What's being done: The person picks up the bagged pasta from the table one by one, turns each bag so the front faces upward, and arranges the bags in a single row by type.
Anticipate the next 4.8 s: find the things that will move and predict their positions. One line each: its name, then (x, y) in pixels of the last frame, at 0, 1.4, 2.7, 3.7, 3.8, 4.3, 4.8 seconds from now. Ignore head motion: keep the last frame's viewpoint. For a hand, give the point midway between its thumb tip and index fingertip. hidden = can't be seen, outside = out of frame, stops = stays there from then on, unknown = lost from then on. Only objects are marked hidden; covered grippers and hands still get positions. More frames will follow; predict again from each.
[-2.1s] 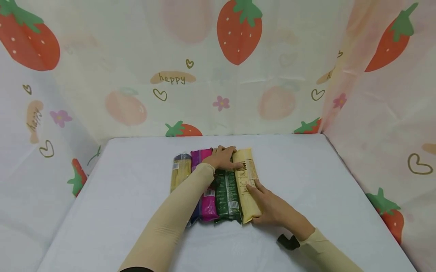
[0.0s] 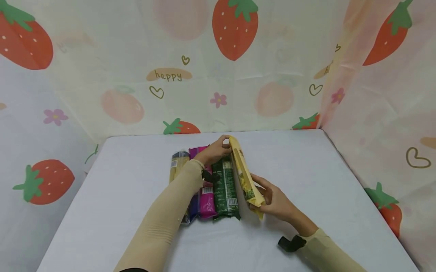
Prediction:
yellow pasta bag: (245, 175) (248, 168) (250, 169) (255, 171) (255, 172) (256, 167) (258, 166)
left hand: (230, 143) (227, 139) (237, 145) (243, 150) stops
right hand: (246, 186) (252, 178) (254, 180) (258, 182) (258, 182) (257, 177) (261, 176)

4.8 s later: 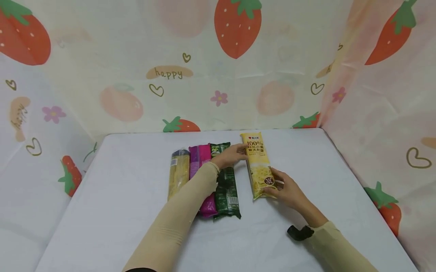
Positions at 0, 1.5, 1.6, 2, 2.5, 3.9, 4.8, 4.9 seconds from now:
green and red pasta bag: (225, 180) (225, 179) (225, 179) (225, 179) (225, 179) (229, 176) (231, 171) (231, 170)
left hand: (244, 149) (218, 148) (218, 149) (218, 149) (219, 150) (221, 137) stops
right hand: (261, 175) (224, 193) (223, 193) (219, 193) (221, 195) (229, 190) (231, 183) (231, 181)

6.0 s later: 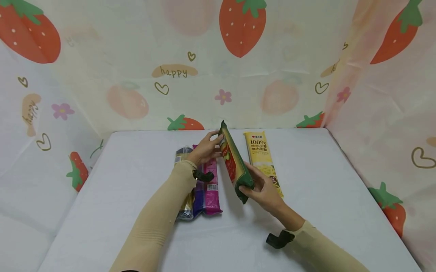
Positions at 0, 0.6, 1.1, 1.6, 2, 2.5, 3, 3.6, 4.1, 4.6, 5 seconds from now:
left hand: (218, 133) (216, 132) (214, 132) (216, 133) (217, 132) (221, 135) (223, 137) (224, 140) (225, 141) (225, 143) (221, 142)

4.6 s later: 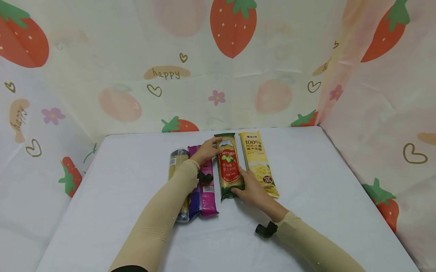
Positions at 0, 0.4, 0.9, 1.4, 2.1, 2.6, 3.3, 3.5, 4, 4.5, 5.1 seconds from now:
purple and pink pasta bag: (202, 180) (202, 180) (202, 180) (202, 180) (201, 180) (201, 181) (202, 180) (202, 178) (203, 175) (206, 171) (209, 169)
left hand: (221, 143) (216, 143) (202, 141) (196, 147) (197, 150) (197, 151) (198, 150) (198, 146) (197, 142) (195, 140) (198, 143)
right hand: (232, 174) (230, 174) (215, 179) (202, 192) (198, 198) (197, 197) (200, 194) (201, 192) (205, 190) (206, 185) (210, 178)

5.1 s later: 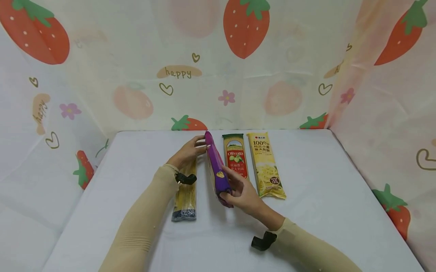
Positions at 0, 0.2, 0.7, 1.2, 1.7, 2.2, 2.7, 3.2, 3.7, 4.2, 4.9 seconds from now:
purple and pink pasta bag: (217, 168) (218, 167) (217, 165) (218, 164) (218, 164) (217, 164) (214, 163) (210, 163) (208, 165) stops
right hand: (218, 176) (219, 175) (222, 174) (225, 173) (228, 173) (225, 176) (220, 176) (215, 176) (211, 177) stops

